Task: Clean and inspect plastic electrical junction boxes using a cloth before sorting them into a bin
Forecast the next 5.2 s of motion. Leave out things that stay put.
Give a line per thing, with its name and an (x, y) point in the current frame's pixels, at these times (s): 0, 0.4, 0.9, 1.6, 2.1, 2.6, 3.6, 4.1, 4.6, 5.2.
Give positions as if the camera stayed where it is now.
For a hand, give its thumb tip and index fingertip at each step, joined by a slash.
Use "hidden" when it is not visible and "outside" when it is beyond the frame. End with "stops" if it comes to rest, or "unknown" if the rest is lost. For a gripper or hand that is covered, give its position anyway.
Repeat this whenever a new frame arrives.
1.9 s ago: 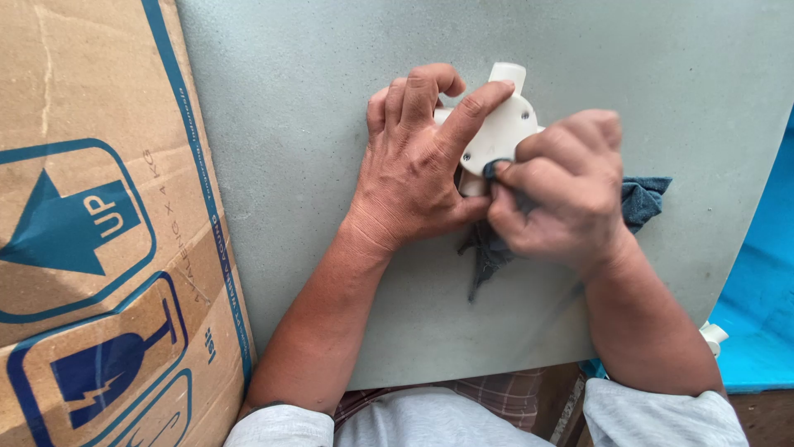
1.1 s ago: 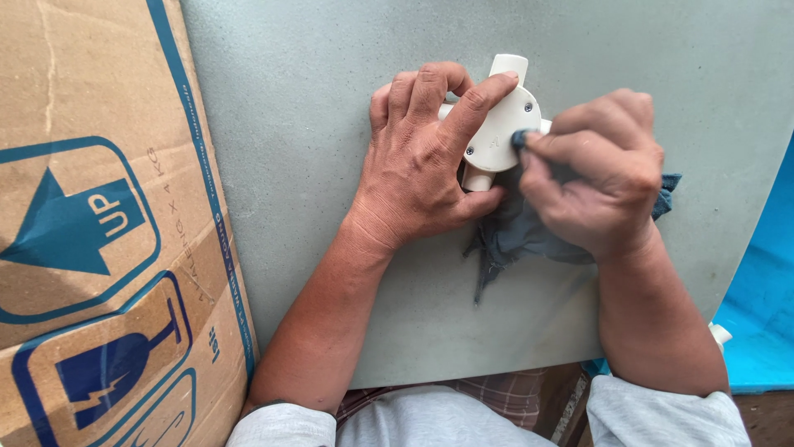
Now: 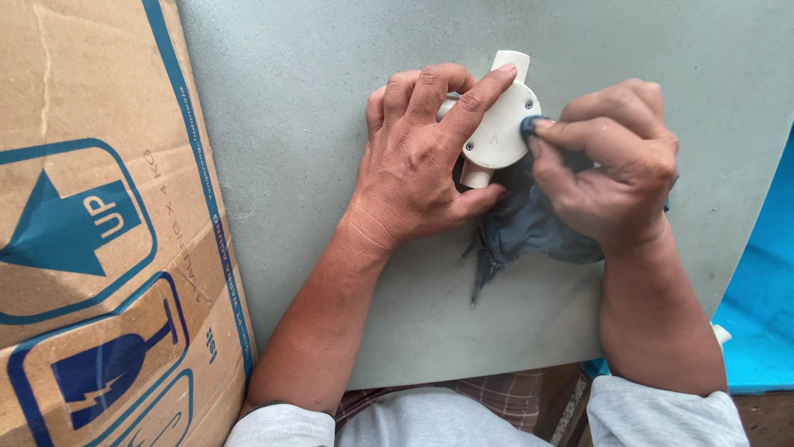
white four-way plastic junction box: (498, 123) (500, 120) (500, 122) (500, 121) (504, 127) (505, 138) (492, 107) (491, 103) (493, 103) (481, 100)
dark blue cloth: (543, 219) (543, 221) (540, 219) (534, 227) (536, 224) (528, 231) (523, 240) (524, 235) (518, 236) (523, 226)
left hand: (493, 187)/(504, 72) (486, 176)/(501, 69) (483, 179)/(503, 72) (505, 173)/(499, 77) (495, 187)/(508, 82) (494, 181)/(517, 97) (493, 166)/(483, 54) (494, 167)/(478, 51) (498, 164)/(481, 49) (483, 167)/(491, 63)
right hand: (534, 126)/(542, 133) (526, 145)/(535, 159) (534, 136)/(539, 145) (502, 164)/(507, 168) (550, 120)/(545, 125) (499, 167)/(494, 166) (522, 171)/(516, 172) (523, 150)/(518, 150) (501, 165)/(501, 170) (529, 137)/(528, 138)

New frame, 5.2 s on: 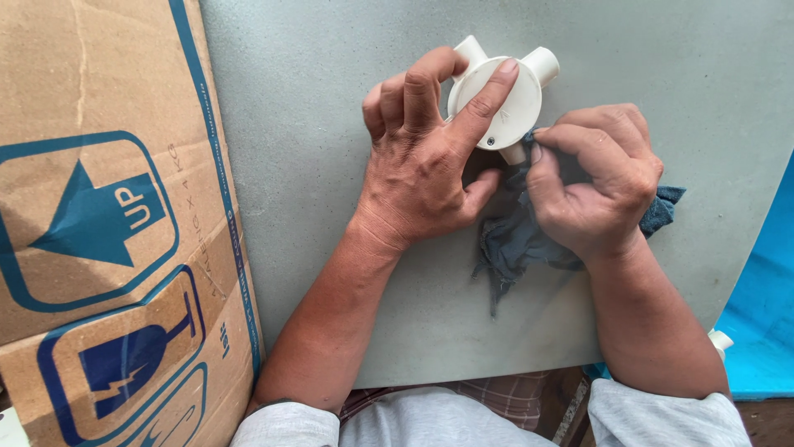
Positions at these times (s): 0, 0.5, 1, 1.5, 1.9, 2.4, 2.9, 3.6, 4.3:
white four-way plastic junction box: (495, 103) (492, 116) (489, 121) (492, 119) (491, 116) (491, 117) (494, 113) (495, 87) (500, 87)
left hand: (495, 170)/(507, 67) (485, 160)/(522, 104) (496, 168)/(505, 101) (504, 161)/(508, 97) (504, 159)/(507, 92) (500, 162)/(506, 94) (505, 163)/(508, 90) (501, 149)/(494, 56) (494, 157)/(503, 59)
right hand: (542, 141)/(540, 142) (523, 158)/(514, 169) (543, 157)/(533, 161) (537, 143)/(538, 152) (532, 142)/(530, 151) (563, 153)/(563, 154) (550, 142)/(551, 140) (529, 153)/(532, 128) (547, 169)/(528, 175)

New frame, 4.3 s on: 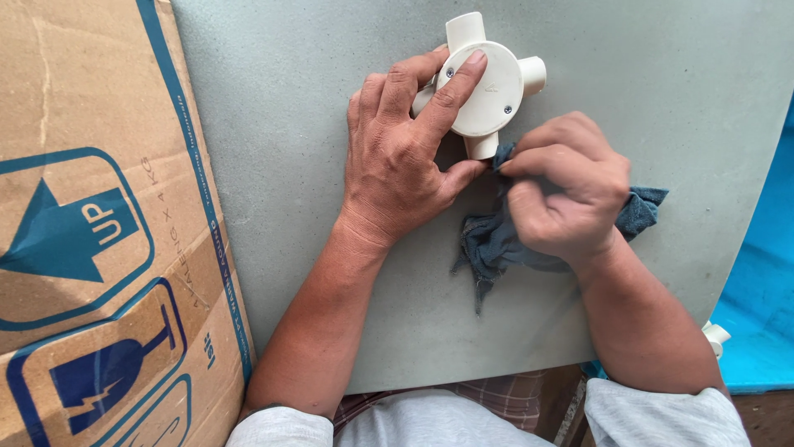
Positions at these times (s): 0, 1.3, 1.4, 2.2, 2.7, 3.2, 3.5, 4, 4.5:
white four-way plastic junction box: (478, 88) (471, 111) (474, 114) (472, 115) (477, 117) stops
left hand: (477, 158)/(477, 61) (477, 157)/(501, 104) (486, 158)/(503, 102) (479, 162)/(499, 103) (488, 171)/(504, 98) (480, 175)/(505, 94) (484, 171)/(504, 88) (476, 175)/(505, 90) (474, 174)/(507, 95)
right hand: (527, 168)/(509, 175) (515, 160)/(502, 161) (528, 159)/(510, 163) (521, 153)/(523, 152) (526, 150)/(544, 134) (519, 141)/(528, 143) (530, 146)/(538, 136) (521, 134)/(532, 138) (521, 149)/(532, 142)

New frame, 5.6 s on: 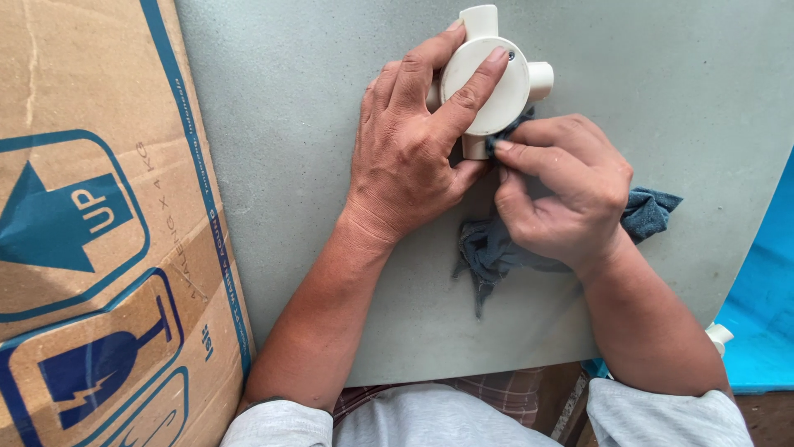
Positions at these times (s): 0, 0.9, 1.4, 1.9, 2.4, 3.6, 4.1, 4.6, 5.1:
white four-way plastic junction box: (485, 86) (488, 84) (483, 82) (482, 95) (480, 102) (487, 103) (489, 101) (495, 92) (493, 91)
dark blue cloth: (514, 238) (521, 239) (518, 236) (524, 229) (525, 229) (528, 225) (531, 222) (533, 218) (529, 224)
left hand: (484, 132)/(499, 56) (484, 144)/(502, 57) (471, 128)/(513, 64) (471, 146)/(511, 85) (477, 152)/(507, 87) (487, 143)/(512, 87) (492, 137)/(517, 85) (484, 149)/(510, 74) (484, 140)/(509, 71)
right hand: (510, 158)/(499, 152) (524, 164)/(512, 167) (506, 151)/(488, 146) (546, 142)/(535, 143) (512, 147)/(517, 150) (526, 141)/(532, 143) (541, 147)/(547, 150) (554, 107)/(563, 91) (544, 120)/(532, 119)

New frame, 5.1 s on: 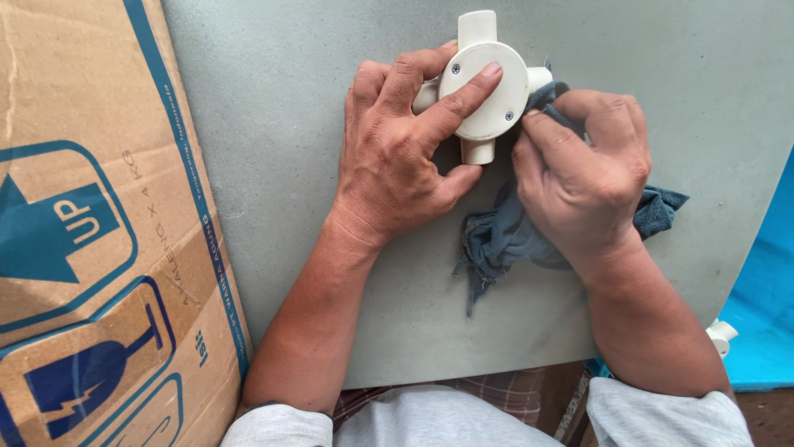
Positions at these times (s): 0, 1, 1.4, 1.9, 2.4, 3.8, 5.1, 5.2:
white four-way plastic junction box: (484, 89) (485, 84) (478, 80) (474, 90) (476, 88) (491, 77) (476, 124) (482, 127)
dark blue cloth: (524, 223) (515, 241) (518, 235) (519, 236) (517, 235) (524, 224) (516, 233) (523, 230)
left hand: (477, 140)/(498, 69) (476, 147)/(497, 63) (478, 143)/(481, 57) (469, 131)/(469, 76) (466, 140)/(470, 81) (513, 173)/(483, 59) (480, 177)/(498, 86) (478, 197)/(495, 83)
right hand: (537, 118)/(524, 117) (513, 163)/(498, 167) (519, 135)/(516, 129) (521, 148)/(507, 150) (512, 142)/(495, 145) (572, 161)/(575, 161) (504, 149)/(498, 145) (529, 127)/(527, 120)

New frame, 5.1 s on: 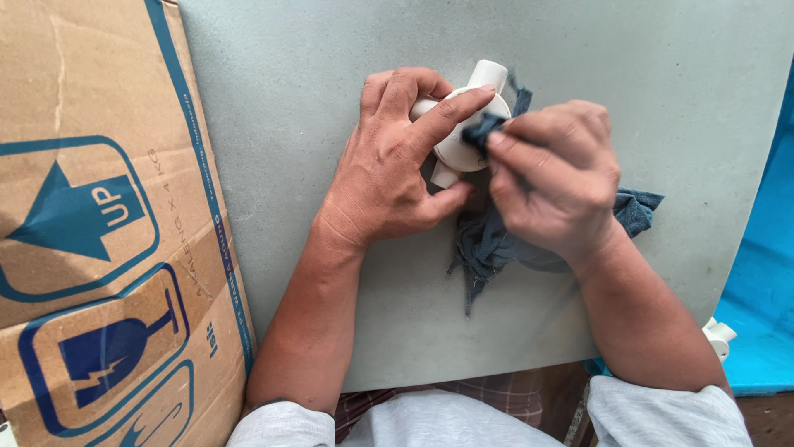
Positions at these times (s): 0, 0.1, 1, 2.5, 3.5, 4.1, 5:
white four-way plastic junction box: (469, 127) (474, 130) (477, 126) (506, 139) (500, 126) (502, 127) (511, 134)
left hand: (474, 176)/(487, 92) (473, 196)/(485, 88) (479, 176)/(474, 64) (475, 200)/(480, 99) (485, 181)/(485, 85) (490, 184)/(487, 88) (482, 183)/(491, 102)
right hand: (495, 148)/(489, 145) (518, 128)/(515, 122) (468, 169)/(456, 169) (487, 166)/(487, 180) (494, 161)/(495, 168) (500, 163)/(500, 181) (538, 122)/(542, 140)

